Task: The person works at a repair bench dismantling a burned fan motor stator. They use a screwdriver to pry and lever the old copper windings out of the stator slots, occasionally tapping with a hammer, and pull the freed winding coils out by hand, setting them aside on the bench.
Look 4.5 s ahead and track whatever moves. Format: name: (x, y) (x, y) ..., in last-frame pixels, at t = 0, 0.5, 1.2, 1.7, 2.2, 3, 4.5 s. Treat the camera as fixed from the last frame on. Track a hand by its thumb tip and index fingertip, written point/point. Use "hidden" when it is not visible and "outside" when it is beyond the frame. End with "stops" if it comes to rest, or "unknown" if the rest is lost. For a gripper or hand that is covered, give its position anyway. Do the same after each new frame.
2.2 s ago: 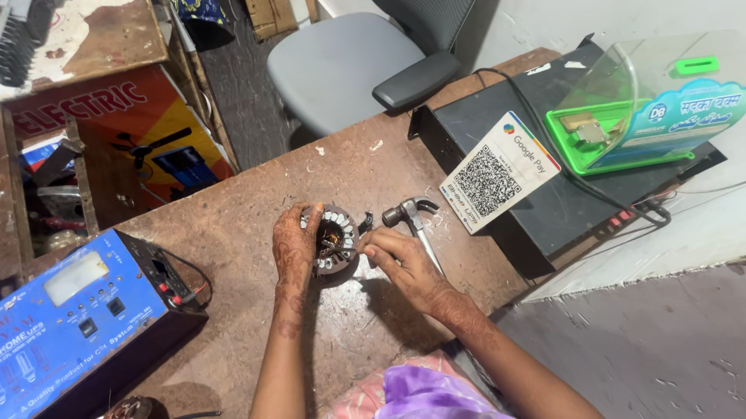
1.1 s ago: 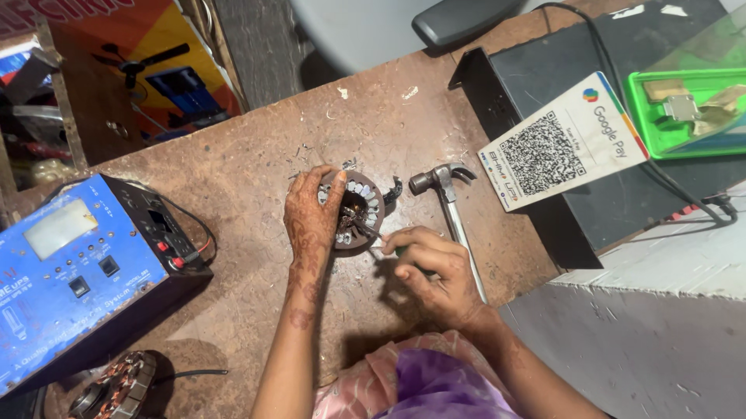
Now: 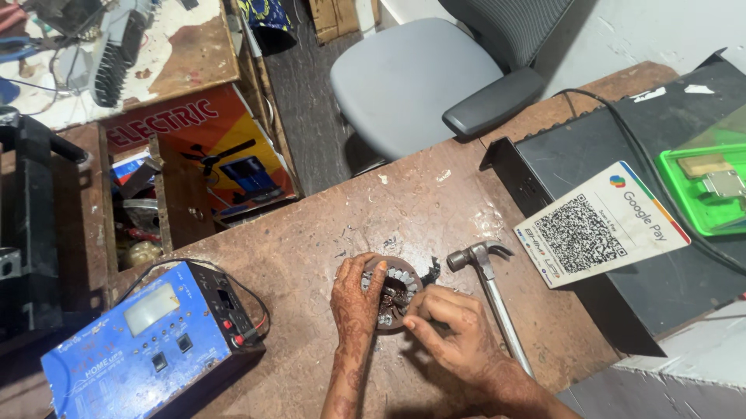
green-handled screwdriver: (420, 319) (421, 320) (424, 318) (426, 320) (429, 314) (430, 314) (415, 355)
right hand: (408, 320)/(423, 323) (407, 317)/(423, 325) (413, 316)/(432, 326) (416, 318)/(436, 327) (417, 315)/(435, 324) (418, 316)/(433, 320) (401, 378)/(410, 376)

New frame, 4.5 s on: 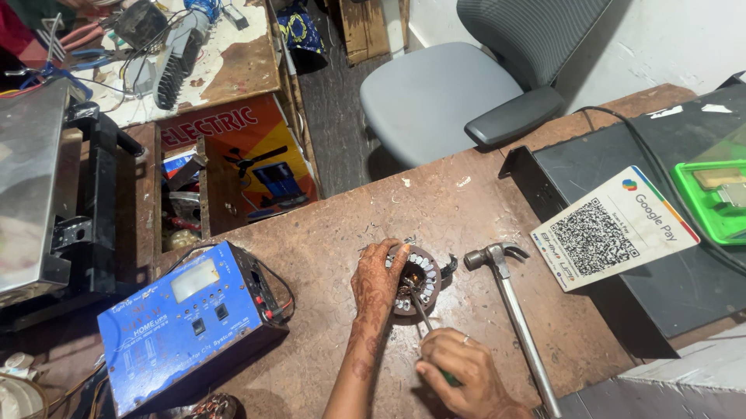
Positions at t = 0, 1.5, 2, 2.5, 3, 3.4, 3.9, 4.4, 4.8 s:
round brown motor stator with white slots: (411, 280) (409, 274) (410, 271) (412, 269) (412, 274) (421, 259) stops
green-handled screwdriver: (434, 340) (448, 345) (450, 348) (457, 321) (462, 275) (465, 240) (466, 293) (464, 299) (462, 300)
left hand: (408, 248)/(399, 245) (404, 242)/(395, 238) (406, 238)/(398, 235) (407, 236)/(399, 233) (413, 232)/(402, 226) (424, 224)/(406, 221) (421, 229)/(408, 222) stops
right hand: (420, 359)/(427, 360) (441, 403)/(460, 396) (459, 379)/(452, 385) (458, 320)/(449, 327) (418, 241)/(416, 260) (457, 201)/(449, 224) (501, 251)/(478, 274) (499, 267)/(474, 289) (480, 270)/(464, 268)

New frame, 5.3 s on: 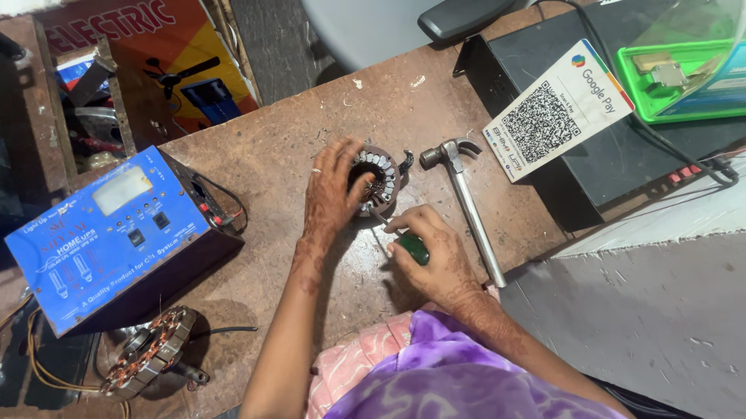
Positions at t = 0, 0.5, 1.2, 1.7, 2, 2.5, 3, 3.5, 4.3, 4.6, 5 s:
green-handled screwdriver: (395, 232) (403, 207) (389, 213) (395, 211) (393, 209) (392, 205) (388, 200) (382, 197) (379, 202) stops
steel claw hammer: (470, 209) (470, 209) (470, 209) (463, 211) (455, 220) (551, 157) (557, 214) (538, 198) (483, 205) (609, 238) (583, 241)
left hand: (374, 176)/(361, 144) (372, 226)/(385, 204) (381, 221)/(385, 207) (381, 216)/(387, 204) (381, 215)/(387, 201) (382, 210)/(388, 199) (380, 207)/(386, 194) (375, 207)/(382, 194) (372, 210)/(377, 197) (369, 211)/(376, 194) (365, 207)/(370, 192)
right hand: (394, 247)/(393, 229) (396, 204)/(394, 193) (446, 206)/(459, 185) (450, 210)/(464, 197) (437, 205)/(443, 213) (516, 185)/(508, 193) (513, 233)/(520, 231) (500, 219)/(514, 216) (487, 216)/(489, 206) (511, 217)/(518, 202) (526, 235)/(528, 212)

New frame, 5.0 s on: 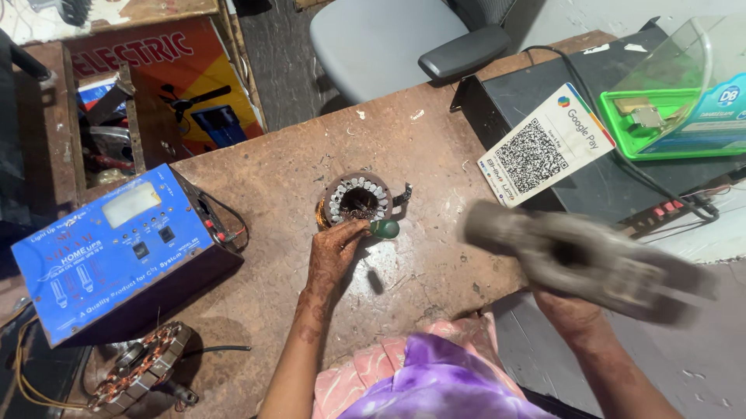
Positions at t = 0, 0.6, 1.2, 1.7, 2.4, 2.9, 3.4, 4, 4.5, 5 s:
green-handled screwdriver: (374, 228) (368, 226) (359, 230) (359, 226) (356, 220) (351, 235) (355, 270) (358, 277) (362, 274) (361, 267)
steel claw hammer: (571, 274) (461, 246) (520, 232) (508, 236) (448, 223) (456, 245) (446, 239) (430, 233) stops
left hand: (363, 234)/(368, 219) (361, 230)/(366, 215) (354, 230)/(358, 217) (351, 229)/(354, 214) (347, 226)/(350, 210) (346, 232)/(351, 219) (348, 254)/(353, 239) (347, 257)/(353, 242) (351, 256)/(356, 240) (349, 249)/(359, 235)
right hand: (518, 266)/(520, 244) (469, 238)/(481, 241) (489, 221)/(487, 220) (468, 215)/(475, 212) (449, 239)/(466, 242) (445, 248)/(450, 259) (444, 268)/(451, 275) (438, 275)/(458, 277) (442, 269)/(461, 263) (377, 305)/(357, 247)

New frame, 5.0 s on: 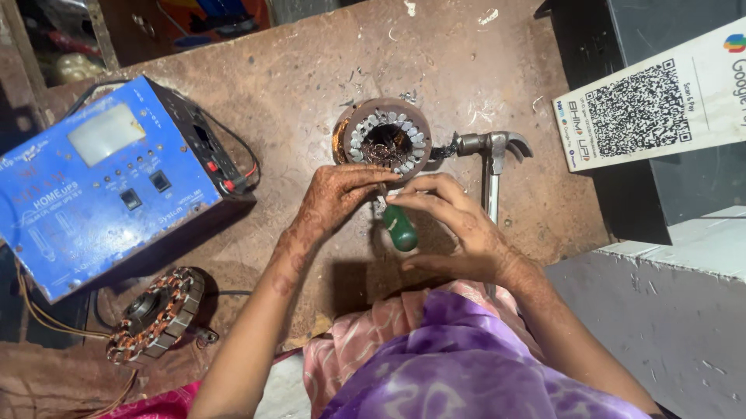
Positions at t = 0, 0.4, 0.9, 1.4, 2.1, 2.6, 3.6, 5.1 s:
round brown motor stator with white slots: (384, 141) (384, 141) (384, 141) (384, 141) (395, 142) (394, 147) (395, 145) (395, 162)
green-handled screwdriver: (389, 211) (397, 211) (397, 218) (412, 213) (448, 129) (445, 124) (483, 159) (426, 152)
left hand: (378, 188)/(391, 172) (381, 185)/(396, 172) (379, 186)/(393, 172) (383, 184)/(393, 170) (421, 123)/(410, 98) (409, 124)/(401, 99) (404, 116)/(386, 97) (385, 132)/(361, 120)
right hand: (409, 268)/(393, 201) (422, 242)/(399, 204) (396, 272)/(388, 226) (410, 236)/(398, 205) (512, 101)/(466, 104) (502, 69)/(470, 90) (481, 155)/(486, 142) (416, 154)/(431, 155)

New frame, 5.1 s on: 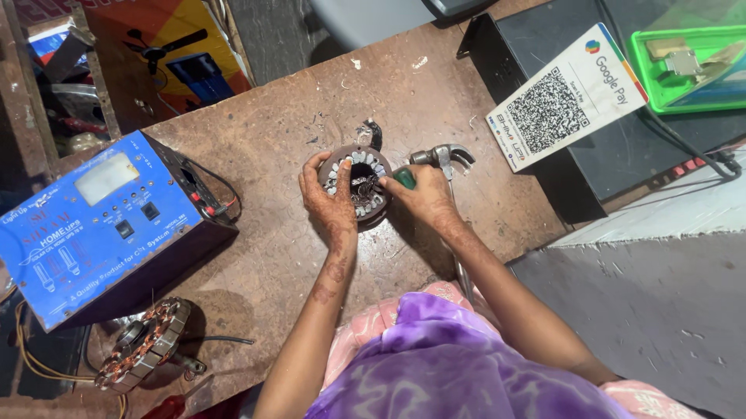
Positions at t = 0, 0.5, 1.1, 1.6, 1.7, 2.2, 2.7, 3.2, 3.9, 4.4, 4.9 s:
round brown motor stator with white slots: (357, 183) (360, 184) (360, 189) (361, 190) (361, 190) (361, 189) (361, 191) (358, 200) (359, 205) (360, 202) (357, 199)
green-handled screwdriver: (392, 179) (442, 167) (430, 176) (428, 172) (424, 170) (423, 167) (427, 173) (424, 195) (427, 205) (423, 202) (426, 196)
left hand: (349, 163)/(328, 156) (365, 154)/(339, 134) (356, 150)/(334, 151) (355, 151)/(345, 148) (355, 151)/(347, 149) (357, 153)/(348, 149) (360, 155)/(351, 148) (358, 164)/(349, 156) (361, 171)/(352, 159) (363, 171)/(353, 156) (369, 174)/(356, 154)
right hand: (382, 182)/(397, 182) (456, 137)/(453, 141) (450, 160)/(446, 167) (428, 170)/(436, 164) (426, 168)/(432, 162) (440, 179)/(435, 184) (443, 189)/(446, 195) (432, 212)/(443, 222) (431, 214)/(445, 237) (430, 217)/(447, 232) (435, 212)/(456, 222)

